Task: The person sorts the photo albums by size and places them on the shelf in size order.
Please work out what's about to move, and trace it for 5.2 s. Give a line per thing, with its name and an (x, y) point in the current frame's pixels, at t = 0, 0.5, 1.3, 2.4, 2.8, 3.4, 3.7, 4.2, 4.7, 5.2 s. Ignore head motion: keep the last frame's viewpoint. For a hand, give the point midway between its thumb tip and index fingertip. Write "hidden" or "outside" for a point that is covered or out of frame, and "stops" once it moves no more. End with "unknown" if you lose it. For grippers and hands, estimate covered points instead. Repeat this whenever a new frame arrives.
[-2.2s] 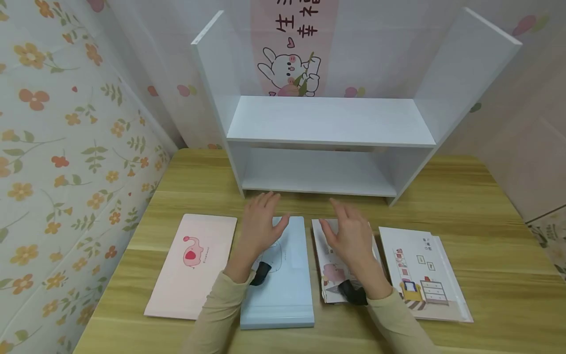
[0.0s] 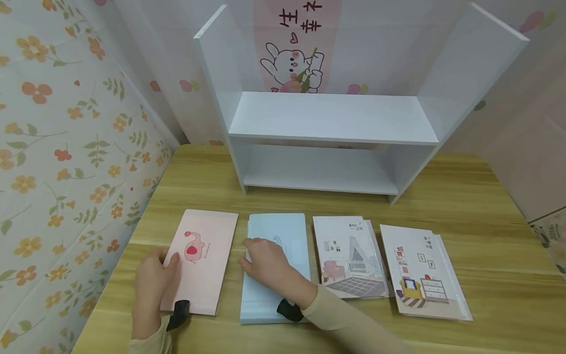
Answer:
pink elephant photo album stack: (196, 262) (196, 261) (195, 261) (193, 262) (192, 258) (212, 241) (223, 239) (245, 236) (260, 234) (273, 232)
left hand: (172, 260) (173, 266) (175, 263) (168, 264) (165, 264) (183, 252) (194, 252) (212, 247) (226, 243) (239, 237)
right hand: (245, 253) (234, 270) (218, 271) (219, 266) (221, 261) (243, 237) (256, 232) (278, 229) (296, 231) (310, 232)

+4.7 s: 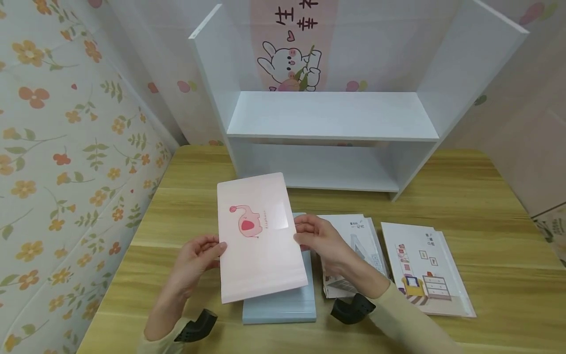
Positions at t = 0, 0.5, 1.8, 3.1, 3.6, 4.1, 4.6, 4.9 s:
pink elephant photo album stack: (259, 235) (271, 233) (294, 206) (288, 156) (287, 143) (286, 136) (286, 129) (282, 128)
left hand: (227, 244) (239, 237) (254, 214) (247, 158) (249, 142) (249, 134) (248, 134) (244, 138)
right hand: (296, 231) (311, 231) (339, 212) (331, 162) (327, 146) (327, 137) (327, 130) (325, 136)

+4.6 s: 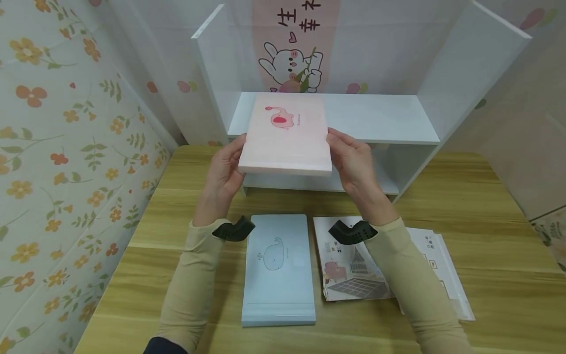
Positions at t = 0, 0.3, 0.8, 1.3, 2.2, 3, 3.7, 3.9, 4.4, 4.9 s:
pink elephant photo album stack: (287, 131) (284, 130) (286, 128) (286, 126) (284, 115) stops
left hand: (249, 135) (246, 139) (244, 142) (250, 149) (251, 144) (251, 145) (249, 156) (248, 162) (243, 180) (243, 202)
right hand: (329, 132) (327, 138) (325, 151) (325, 151) (322, 141) (323, 143) (330, 147) (331, 152) (318, 172) (311, 190)

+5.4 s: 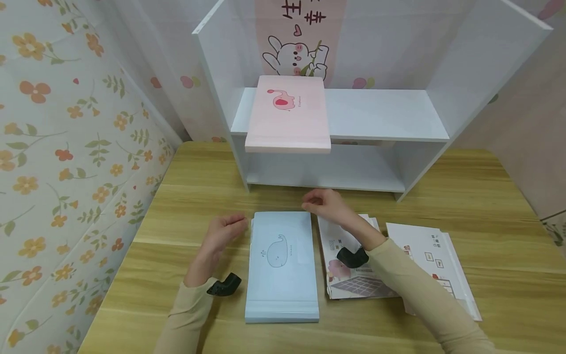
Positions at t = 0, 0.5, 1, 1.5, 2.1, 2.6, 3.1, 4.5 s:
blue whale photo album stack: (282, 264) (282, 264) (282, 264) (282, 263) (281, 263) (281, 263) (278, 260) (270, 247)
left hand: (248, 219) (247, 226) (249, 228) (250, 228) (255, 224) (259, 222) (252, 221) (246, 230)
right hand: (306, 204) (306, 205) (303, 207) (302, 215) (301, 217) (301, 217) (301, 215) (294, 212)

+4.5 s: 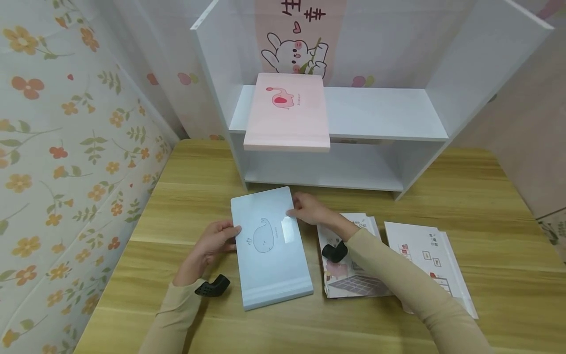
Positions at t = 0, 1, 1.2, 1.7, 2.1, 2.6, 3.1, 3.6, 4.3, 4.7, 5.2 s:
blue whale photo album stack: (269, 246) (266, 256) (273, 255) (287, 256) (298, 256) (314, 258) (324, 262) (333, 260) (353, 255) (363, 249) (372, 246)
left hand: (244, 229) (242, 232) (246, 229) (261, 227) (271, 225) (284, 224) (296, 225) (303, 223) (319, 218) (327, 221) (335, 226)
right hand: (292, 211) (297, 216) (303, 218) (320, 220) (332, 223) (346, 225) (359, 236) (368, 235) (388, 232) (401, 228) (413, 227)

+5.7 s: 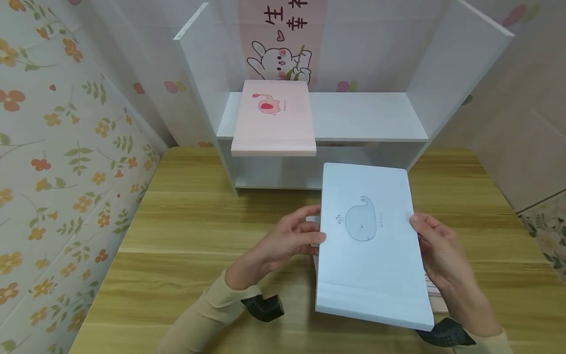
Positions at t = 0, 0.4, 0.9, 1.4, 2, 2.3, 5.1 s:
blue whale photo album stack: (370, 241) (375, 237) (379, 236) (382, 231) (386, 222) (386, 213) (379, 158)
left hand: (329, 222) (332, 219) (333, 217) (335, 216) (339, 208) (338, 201) (343, 189)
right hand: (413, 221) (423, 218) (429, 218) (433, 214) (442, 208) (441, 201) (427, 164)

